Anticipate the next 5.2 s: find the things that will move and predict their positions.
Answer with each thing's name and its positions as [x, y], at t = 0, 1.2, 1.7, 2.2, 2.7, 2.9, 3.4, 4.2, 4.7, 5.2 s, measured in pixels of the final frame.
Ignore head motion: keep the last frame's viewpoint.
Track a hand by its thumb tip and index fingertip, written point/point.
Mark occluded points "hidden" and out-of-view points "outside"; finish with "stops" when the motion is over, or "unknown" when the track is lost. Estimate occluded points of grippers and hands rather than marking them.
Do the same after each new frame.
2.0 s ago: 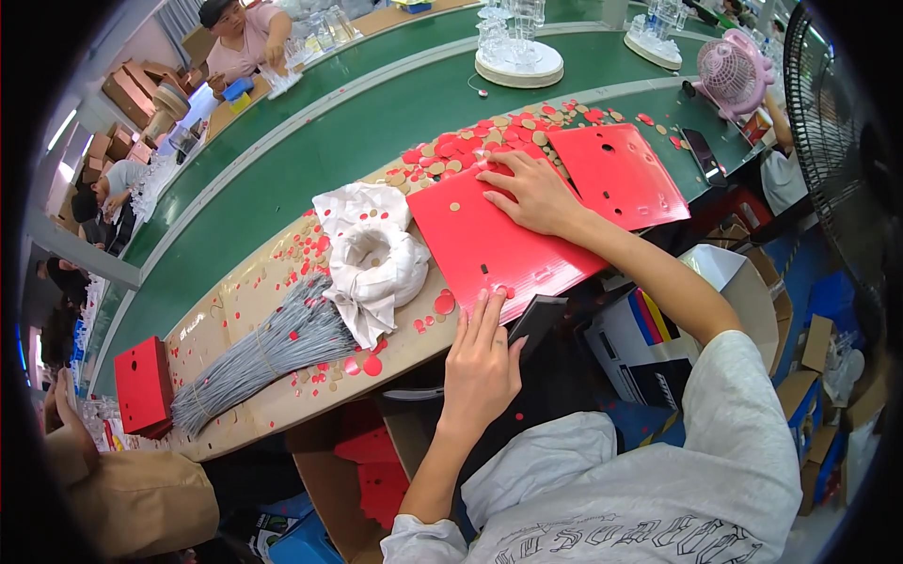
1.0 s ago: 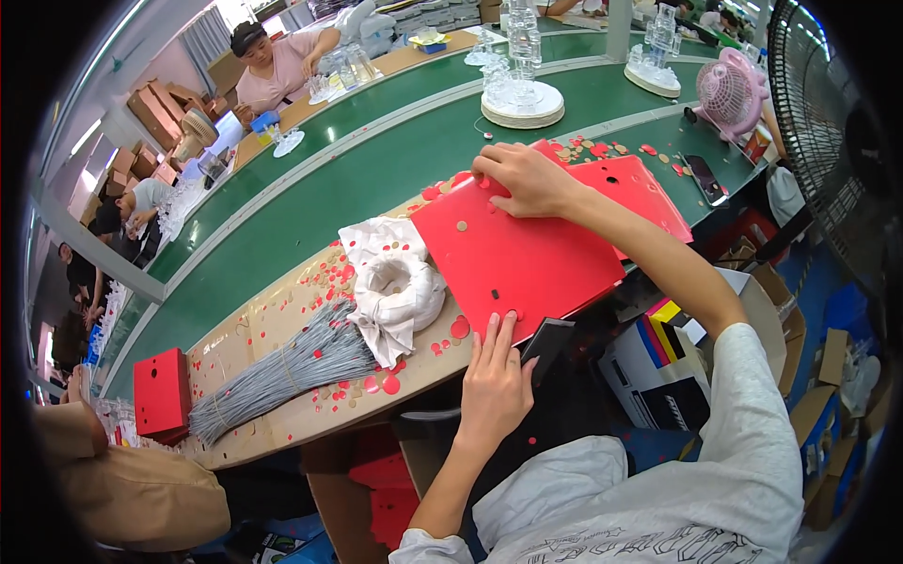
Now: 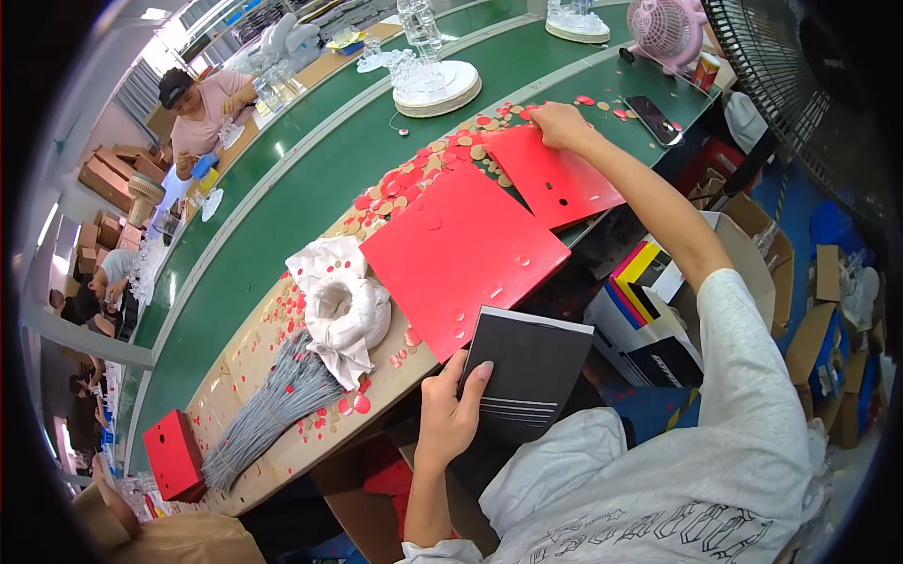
black sticker sheet: [519, 375] [501, 377] [491, 394] [489, 400] [507, 396] [522, 395] [514, 380] [513, 377] [509, 375] [514, 382]
left hand: [486, 363]/[485, 360] [461, 356]/[471, 352] [428, 336]/[456, 360] [442, 335]/[463, 359] [461, 348]/[470, 372] [492, 369]/[484, 379] [485, 352]/[477, 359] [487, 352]/[472, 342] stops
right hand: [549, 130]/[542, 127] [491, 161]/[486, 146] [481, 378]/[455, 374] [478, 380]/[464, 372] [479, 351]/[473, 344] [442, 282]/[438, 278] [445, 293]/[445, 289] [455, 232]/[444, 218] [441, 228]/[426, 210] [439, 219]/[421, 191]

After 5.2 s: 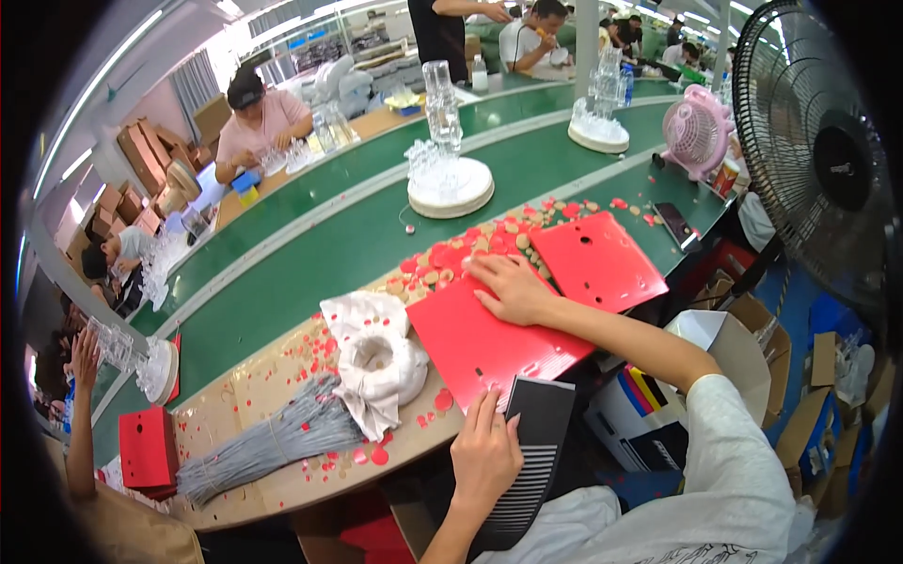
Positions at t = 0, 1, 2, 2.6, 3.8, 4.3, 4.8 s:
black sticker sheet: [532, 451] [528, 453] [564, 453] [560, 455] [551, 452] [547, 450] [531, 432]
red cardboard sheet: [494, 336] [498, 321] [579, 221] [591, 271] [580, 268] [583, 265] [601, 258]
left hand: [513, 419]/[499, 411] [512, 414]/[499, 405] [524, 448]/[513, 451] [521, 447]/[514, 450] [513, 439]/[512, 430] [511, 436]/[510, 425] [482, 410]/[485, 421]
right hand: [478, 295]/[465, 266] [472, 279]/[450, 256] [563, 164]/[561, 150] [583, 233]/[578, 224] [578, 234]/[561, 224] [575, 233]/[556, 225] [541, 257]/[516, 229]

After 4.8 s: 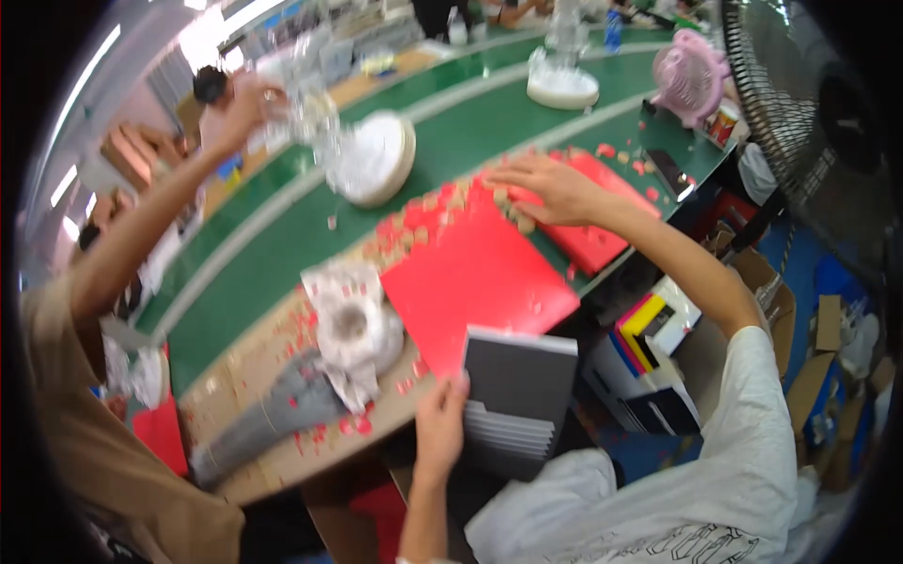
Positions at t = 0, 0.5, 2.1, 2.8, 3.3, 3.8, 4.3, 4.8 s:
black sticker sheet: [514, 399] [510, 422] [500, 404] [510, 400] [513, 411] stops
left hand: [460, 377]/[467, 388] [470, 365]/[469, 389] [479, 385]/[465, 386] [489, 380]/[476, 379] [487, 387]/[476, 378] [488, 382]/[473, 373] stops
right hand: [520, 210]/[490, 183] [515, 407]/[494, 407] [452, 322]/[452, 318] [455, 330]/[453, 325] [451, 301]/[444, 281] [455, 282]/[449, 258] [449, 271]/[444, 242] [447, 266]/[441, 240]

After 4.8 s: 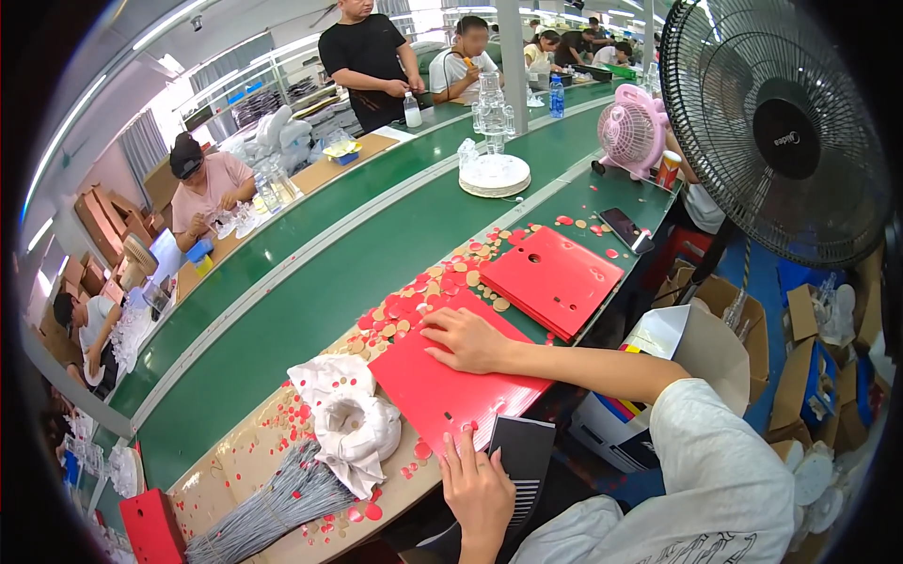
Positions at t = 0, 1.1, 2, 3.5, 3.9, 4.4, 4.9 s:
black sticker sheet: [521, 472] [519, 472] [569, 503] [473, 517] [484, 509] [520, 512] [507, 513]
red cardboard sheet: [457, 372] [456, 361] [555, 250] [553, 279] stops
left hand: [494, 455]/[480, 454] [494, 451]/[480, 454] [523, 499]/[515, 507] [375, 518]/[393, 526] [421, 496]/[426, 513] [494, 482]/[491, 486] [469, 481]/[469, 492]
right hand: [431, 353]/[422, 329] [413, 318]/[400, 309] [534, 204]/[522, 194] [450, 524]/[380, 489] [488, 492]/[445, 459] [519, 487]/[492, 457] [513, 491]/[485, 477]

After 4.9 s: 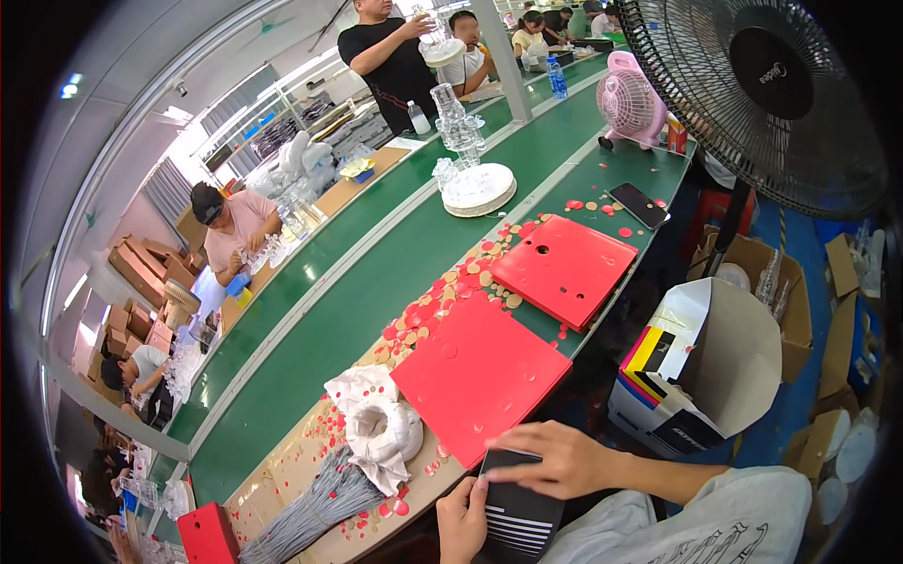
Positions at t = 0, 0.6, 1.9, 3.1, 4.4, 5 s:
black sticker sheet: [519, 508] [519, 511] [497, 485] [518, 488] [531, 470] [528, 474]
small black sticker: hidden hidden hidden [500, 463] [455, 418] [455, 418]
left hand: [482, 477]/[485, 487] [484, 473]/[488, 489] [451, 441]/[470, 459] [480, 454]/[484, 460] [505, 452]/[496, 451] [501, 452]/[493, 451]
right hand: [525, 486]/[494, 473] [516, 507]/[491, 493] [520, 479]/[491, 477] [502, 455]/[501, 448] [464, 397]/[450, 377] [464, 370]/[451, 345]

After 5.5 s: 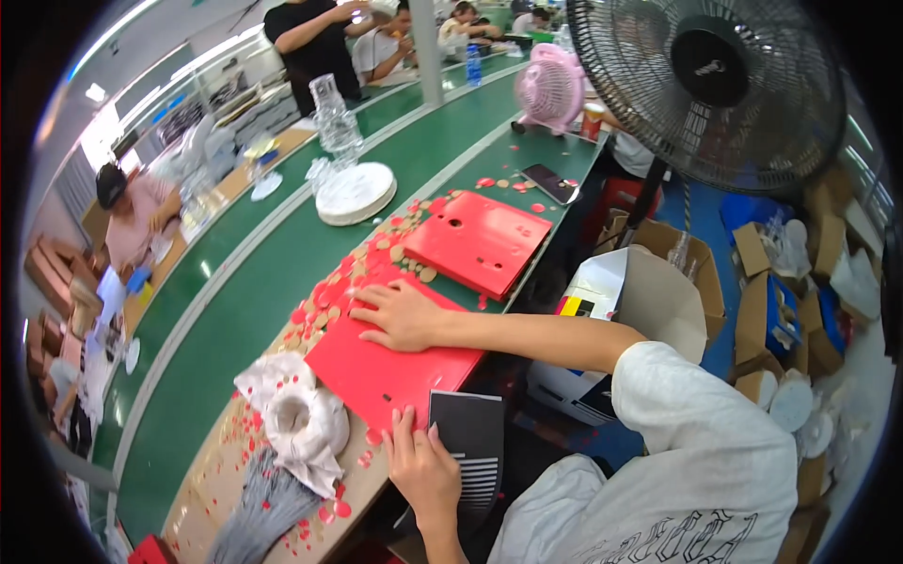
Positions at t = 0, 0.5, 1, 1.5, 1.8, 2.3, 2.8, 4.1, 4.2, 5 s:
black sticker sheet: [467, 448] [470, 449] [474, 447] [480, 451] [479, 466] [487, 463] [491, 452] [450, 452] [452, 452] [461, 457]
red cardboard sheet: [392, 355] [404, 347] [403, 340] [389, 320] [472, 216] [478, 247] [488, 240] stops
left hand: [433, 431]/[426, 431] [435, 427]/[428, 429] [438, 425]/[428, 425] [432, 441]/[431, 451] [421, 457]/[426, 463] [426, 449]/[433, 448] [431, 439]/[437, 435] [391, 413]/[401, 436] [393, 411]/[402, 435] [403, 408]/[412, 435]
right hand: [364, 339]/[355, 311] [367, 320]/[353, 299] [360, 315]/[334, 290] [359, 250]/[340, 233] [453, 177]/[444, 172] [463, 214]/[452, 209] [465, 215]/[454, 210] [470, 449]/[450, 444] stops

